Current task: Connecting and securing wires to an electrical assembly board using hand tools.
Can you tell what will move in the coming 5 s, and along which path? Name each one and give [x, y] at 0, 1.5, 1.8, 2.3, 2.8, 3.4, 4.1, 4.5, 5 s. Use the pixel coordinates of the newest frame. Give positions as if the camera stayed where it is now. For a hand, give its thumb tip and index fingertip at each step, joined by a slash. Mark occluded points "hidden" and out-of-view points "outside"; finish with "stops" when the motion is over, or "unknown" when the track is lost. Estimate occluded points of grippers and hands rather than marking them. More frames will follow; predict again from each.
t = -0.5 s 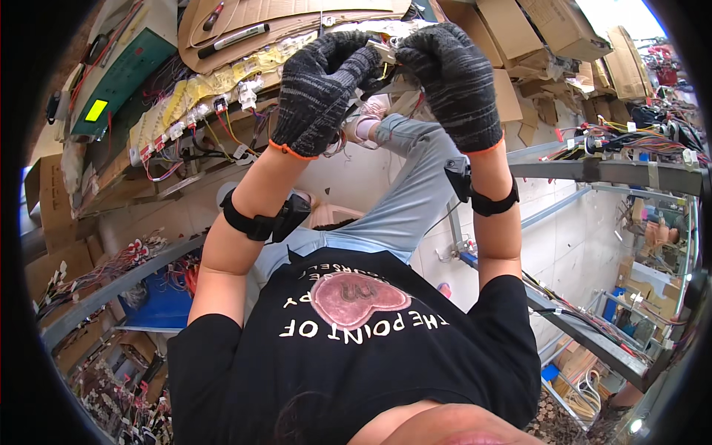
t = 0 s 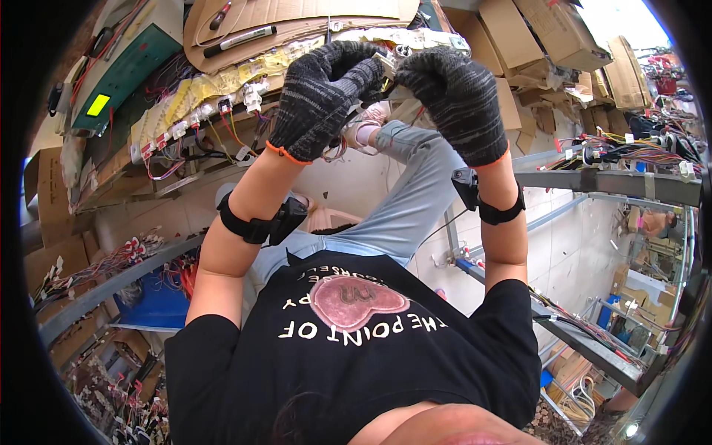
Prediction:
black-sleeved wire harness with white connectors: [385, 72] [366, 108] [353, 99] [367, 110] [373, 107] [373, 125] [374, 108] [360, 115] [367, 124]
left hand: [377, 65]/[378, 57] [355, 92]/[361, 81] [337, 74]/[348, 68] [359, 89]/[355, 77] [364, 87]/[365, 77] [342, 28]/[330, 17] [366, 101]/[380, 88] [374, 85]/[367, 96] [344, 112]/[347, 100]
right hand: [407, 79]/[413, 69] [379, 102]/[373, 107] [370, 98]/[374, 86] [380, 93]/[380, 86] [384, 101]/[386, 95] [387, 100]/[379, 91] [388, 86]/[374, 85] [367, 127]/[351, 114] [380, 133]/[378, 115]

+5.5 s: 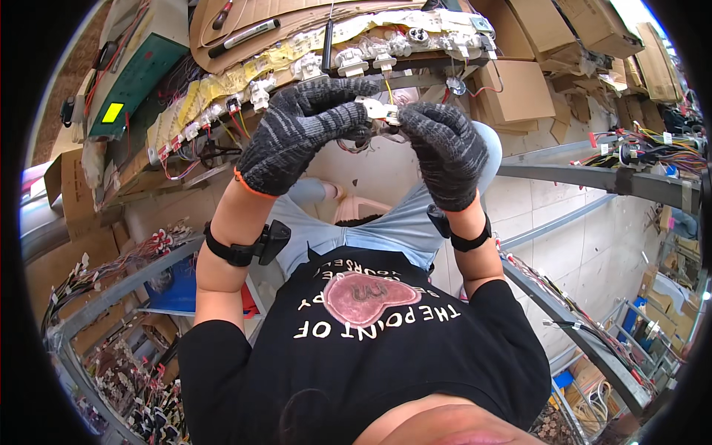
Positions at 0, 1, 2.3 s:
black-sleeved wire harness with white connectors: [384, 121] [365, 133] [453, 111]
left hand: [354, 113]/[364, 92] [352, 133]/[359, 108] [423, 130]/[428, 122]
right hand: [414, 134]/[402, 114] [370, 148]/[375, 126] [476, 85]/[448, 72]

